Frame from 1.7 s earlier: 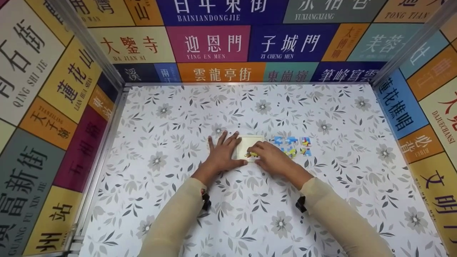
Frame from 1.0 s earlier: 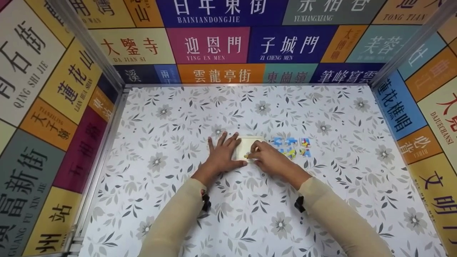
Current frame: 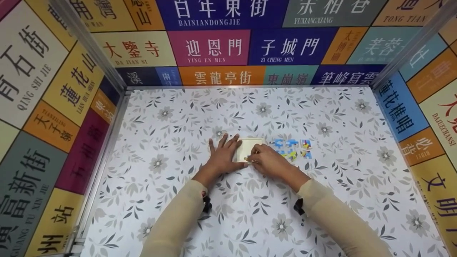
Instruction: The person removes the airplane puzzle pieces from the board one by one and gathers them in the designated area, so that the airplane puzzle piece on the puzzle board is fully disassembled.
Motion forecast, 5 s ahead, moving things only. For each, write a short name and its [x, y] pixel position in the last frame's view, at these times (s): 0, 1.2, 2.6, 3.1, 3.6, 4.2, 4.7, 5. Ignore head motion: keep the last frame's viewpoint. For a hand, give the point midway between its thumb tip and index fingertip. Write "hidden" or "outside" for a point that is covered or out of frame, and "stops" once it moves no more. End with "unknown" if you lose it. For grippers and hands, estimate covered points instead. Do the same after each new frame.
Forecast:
yellow and white puzzle piece with dark markings: [249, 160] [276, 162] [292, 169] [292, 169] [294, 169] hidden hidden hidden
right hand: [253, 159] [284, 164] [299, 168] [299, 167] [299, 169] [288, 166] [273, 162] [266, 159]

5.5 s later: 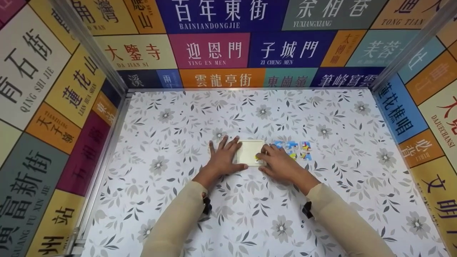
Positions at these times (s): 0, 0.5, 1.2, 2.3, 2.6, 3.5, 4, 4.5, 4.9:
yellow and white corner puzzle piece: [259, 158] [259, 159] [259, 159] [260, 159] [263, 159] [285, 164] [301, 167] [308, 171] [308, 171]
right hand: [261, 160] [261, 158] [260, 158] [261, 158] [265, 157] [286, 163] [302, 166] [309, 170] [310, 171]

